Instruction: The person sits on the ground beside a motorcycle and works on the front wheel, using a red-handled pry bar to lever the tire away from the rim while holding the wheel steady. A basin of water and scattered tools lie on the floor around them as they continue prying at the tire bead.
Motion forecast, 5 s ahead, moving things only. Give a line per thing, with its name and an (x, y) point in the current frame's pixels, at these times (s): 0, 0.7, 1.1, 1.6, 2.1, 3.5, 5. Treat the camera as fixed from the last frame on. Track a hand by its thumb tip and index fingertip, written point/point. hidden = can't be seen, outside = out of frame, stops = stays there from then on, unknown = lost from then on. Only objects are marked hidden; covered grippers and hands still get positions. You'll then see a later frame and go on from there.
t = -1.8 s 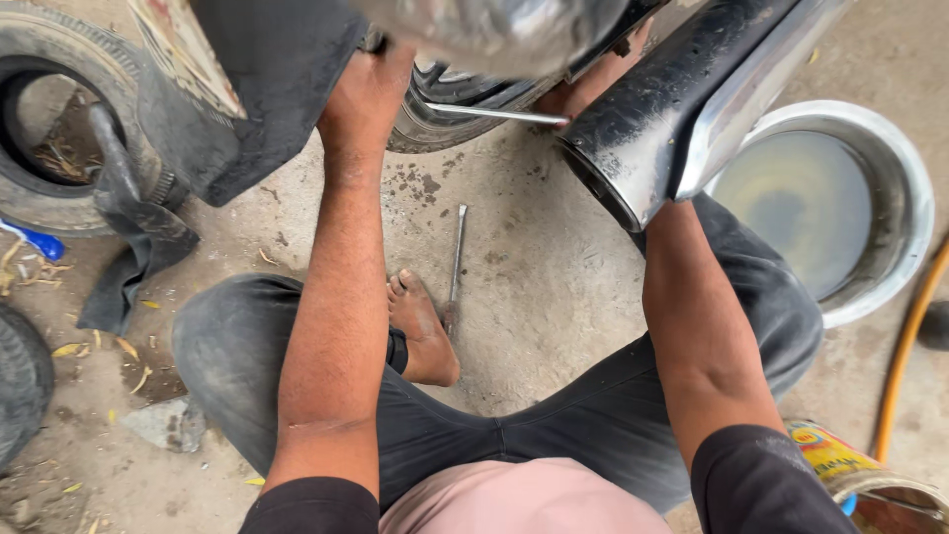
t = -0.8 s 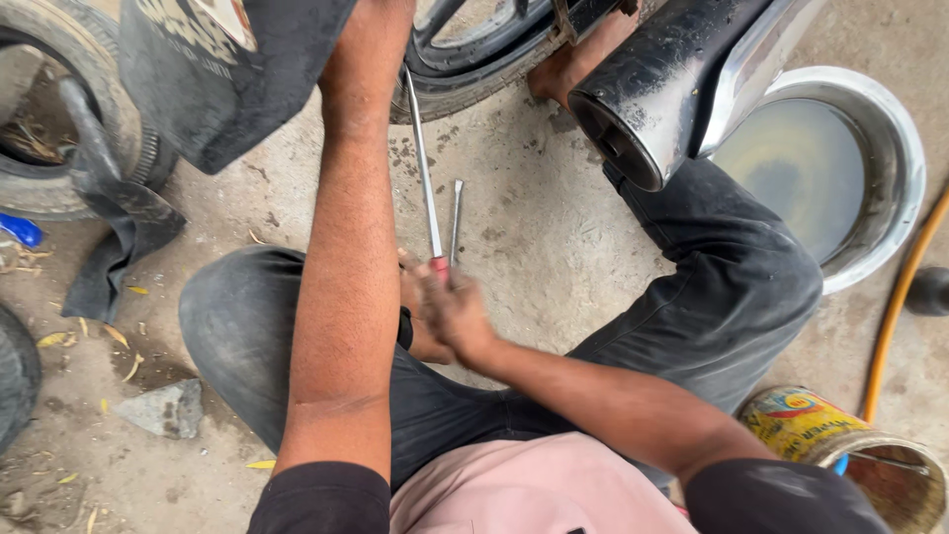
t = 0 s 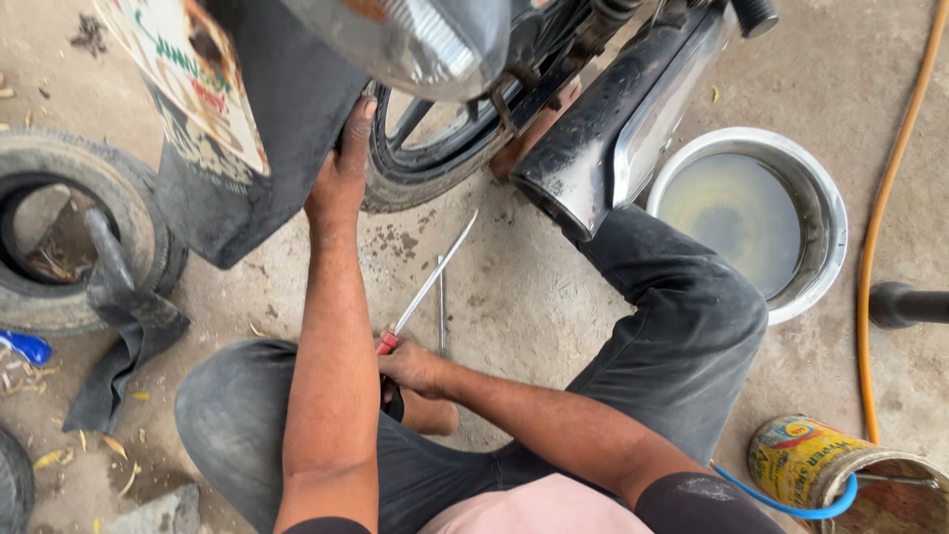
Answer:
red-handled pry bar: (427, 285) (469, 246) (552, 126) (570, 96) (486, 285) (476, 164) (471, 175)
motorcycle wheel with black rim and tire: (448, 126) (495, 47) (494, 48) (485, 52) (494, 32) (433, 136) (443, 146)
left hand: (373, 109)/(350, 95) (384, 82)/(355, 56) (382, 71)/(355, 51) (385, 83)/(347, 54) (388, 101)/(348, 63) (377, 123)/(327, 102) (379, 111)/(352, 105)
right hand: (355, 359)/(375, 356) (490, 338)/(500, 282) (575, 211)/(577, 166) (585, 191)/(599, 149) (552, 344)/(544, 344) (554, 120)/(548, 120) (591, 140)/(578, 136)

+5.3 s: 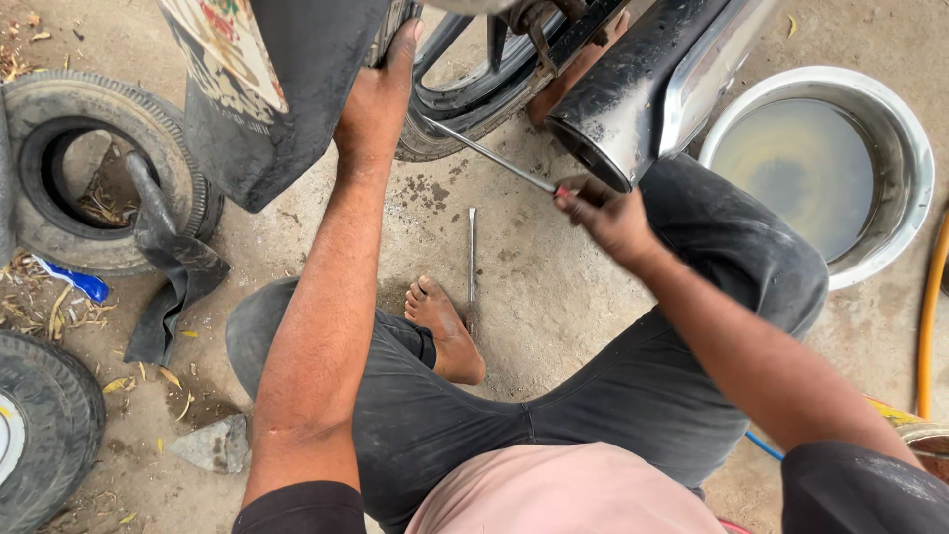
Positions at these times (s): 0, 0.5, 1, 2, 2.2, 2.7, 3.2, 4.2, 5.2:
red-handled pry bar: (504, 163) (457, 206) (434, 200) (464, 102) (483, 129) (496, 129) (501, 132) (552, 264) (527, 136)
motorcycle wheel with black rim and tire: (474, 71) (468, 78) (452, 85) (487, 57) (495, 30) (492, 22) (491, 23) (486, 54) (480, 70)
left hand: (420, 34)/(374, 17) (416, 40)/(402, 29) (411, 63)/(392, 47) (426, 49)/(392, 37) (418, 49)/(395, 25) (415, 48)/(393, 18) (423, 31)/outside (422, 61)/(367, 12) (417, 60)/(397, 46)
right hand: (558, 201)/(561, 191) (467, 266)/(468, 283) (419, 260)/(432, 276) (442, 99)/(451, 106) (434, 98)/(451, 117) (440, 96)/(464, 120) (438, 93)/(455, 113) (594, 298)/(625, 297) (583, 176)/(593, 156)

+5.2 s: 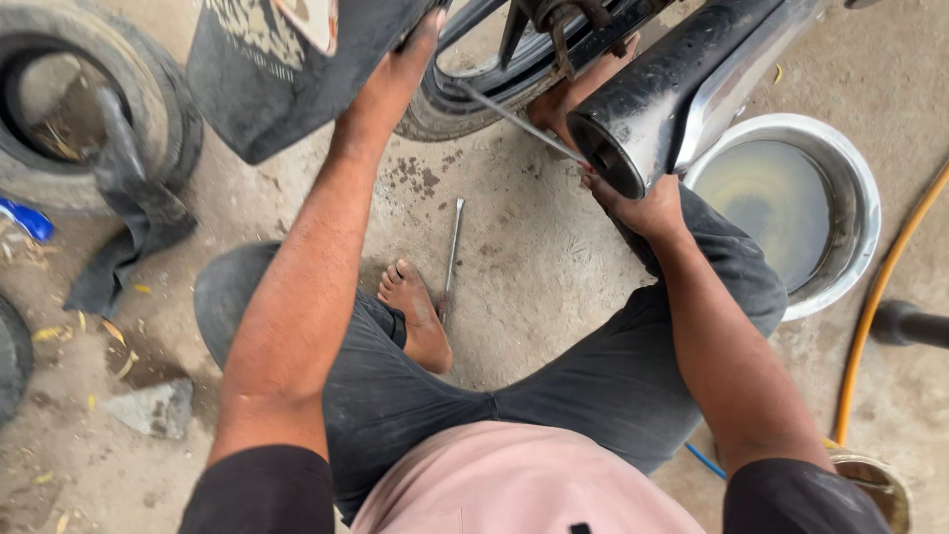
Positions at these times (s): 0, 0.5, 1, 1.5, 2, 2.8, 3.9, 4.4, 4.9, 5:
red-handled pry bar: (534, 132) (536, 114) (538, 102) (525, 87) (529, 134) (418, 190) (441, 189) (456, 226) (510, 157) (502, 145)
motorcycle wheel with black rim and tire: (501, 56) (508, 51) (519, 31) (520, 38) (507, 39) (496, 44) (509, 42) (502, 57) stops
left hand: (440, 34)/(420, 16) (458, 23)/(445, 10) (474, 22)/outside (478, 26)/outside outside (446, 3)/(442, 2) outside outside/(433, 10) (435, 5)/outside (436, 1)/outside
right hand: (584, 180)/(595, 163) (578, 139)/(581, 130) (563, 118)/(571, 110) (534, 103)/(543, 102) (562, 170)/(572, 166) (386, 235)/(389, 241) (415, 233)/(424, 244) (428, 273)/(436, 265) (522, 232)/(527, 240) (535, 222)/(542, 225)

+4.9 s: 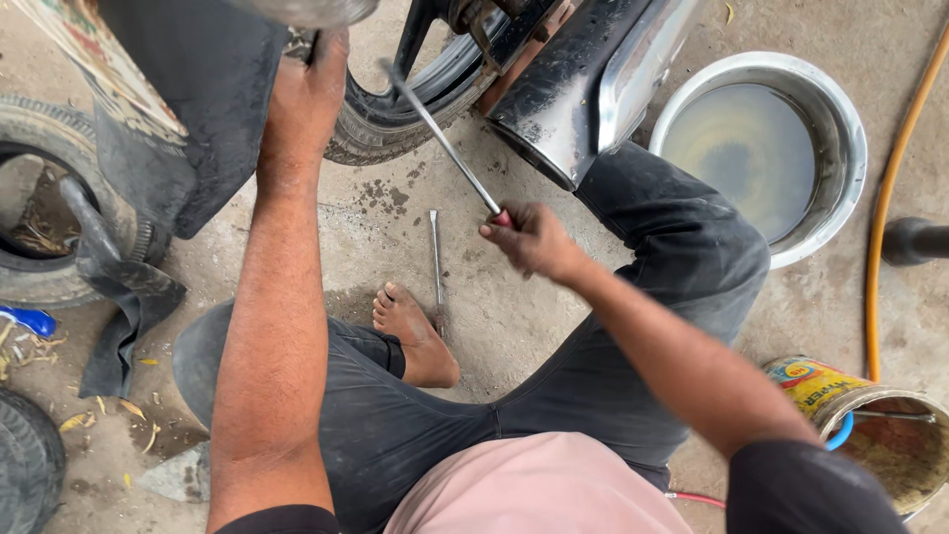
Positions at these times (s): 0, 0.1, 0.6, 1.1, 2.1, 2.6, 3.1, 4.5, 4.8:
red-handled pry bar: (460, 163) (450, 153) (438, 100) (421, 95) (428, 110) (440, 125) (436, 176) (454, 242) (480, 207)
motorcycle wheel with black rim and tire: (423, 67) (422, 62) (396, 46) (378, 47) (381, 51) (413, 75) (423, 65) (444, 19) (438, 14)
left hand: (336, 33)/(317, 28) (337, 29)/(299, 19) (339, 25)/(263, 7) (339, 28)/outside (339, 25)/(260, 1) (270, 68)/(267, 68) (302, 99)/(300, 94) (340, 18)/outside (345, 33)/outside
right hand: (488, 235)/(497, 242) (500, 222)/(509, 223) (500, 100)/(514, 100) (492, 84)/(509, 89) (482, 81)/(506, 94) (491, 124)/(524, 135) (467, 223)/(481, 243) (473, 308)/(469, 264) (563, 325)/(550, 281)

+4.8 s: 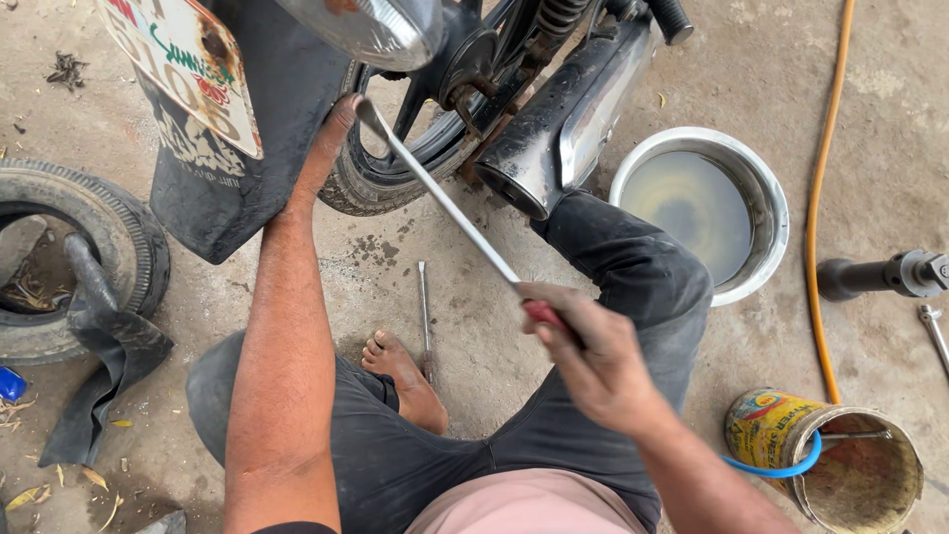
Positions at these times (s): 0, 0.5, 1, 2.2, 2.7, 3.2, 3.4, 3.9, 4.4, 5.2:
red-handled pry bar: (472, 231) (539, 123) (590, 64) (625, 168) (633, 168) (628, 185) (624, 187) (504, 204) (522, 214) (496, 254)
motorcycle wheel with black rim and tire: (433, 96) (437, 78) (443, 71) (447, 60) (440, 75) (441, 98) (433, 93) (425, 94) (426, 90) (414, 154)
left hand: (362, 109)/(322, 78) (363, 96)/(331, 71) (363, 93)/(331, 64) (347, 123)/(334, 121) (343, 116)/(317, 84) (361, 112)/(352, 89) (372, 112)/(355, 85) (372, 131)/(352, 102) (386, 178)/(340, 125) (382, 142)/(356, 130)
right hand: (543, 326)/(530, 289) (588, 197)/(588, 173) (610, 129)/(616, 112) (619, 232)/(626, 223) (615, 231)/(628, 224) (620, 229)/(628, 220) (619, 224)/(625, 217) (522, 227)/(517, 218) (517, 183)/(519, 194) (518, 216)/(518, 221)

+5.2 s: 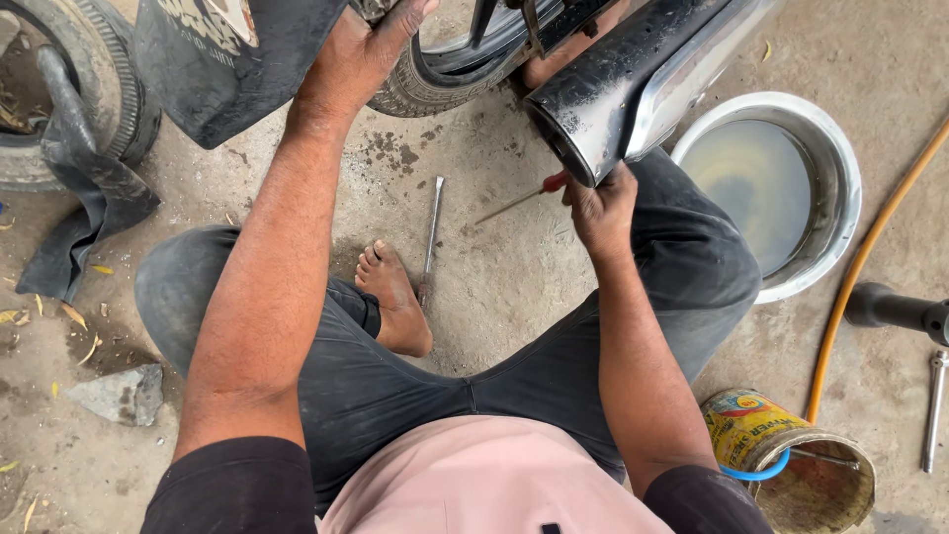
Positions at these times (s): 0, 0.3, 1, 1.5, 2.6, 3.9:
red-handled pry bar: (526, 196) (512, 167) (513, 146) (520, 59) (483, 46) (509, 40)
motorcycle wheel with black rim and tire: (460, 47) (469, 40) (449, 51) outside outside outside
left hand: (424, 20)/outside (416, 24)/outside outside outside outside outside
right hand: (565, 159)/(561, 163) (535, 149)/(544, 143) (653, 105)/(655, 96) (572, 44)/(561, 46) (542, 41)/(536, 44) (604, 24)/(600, 23)

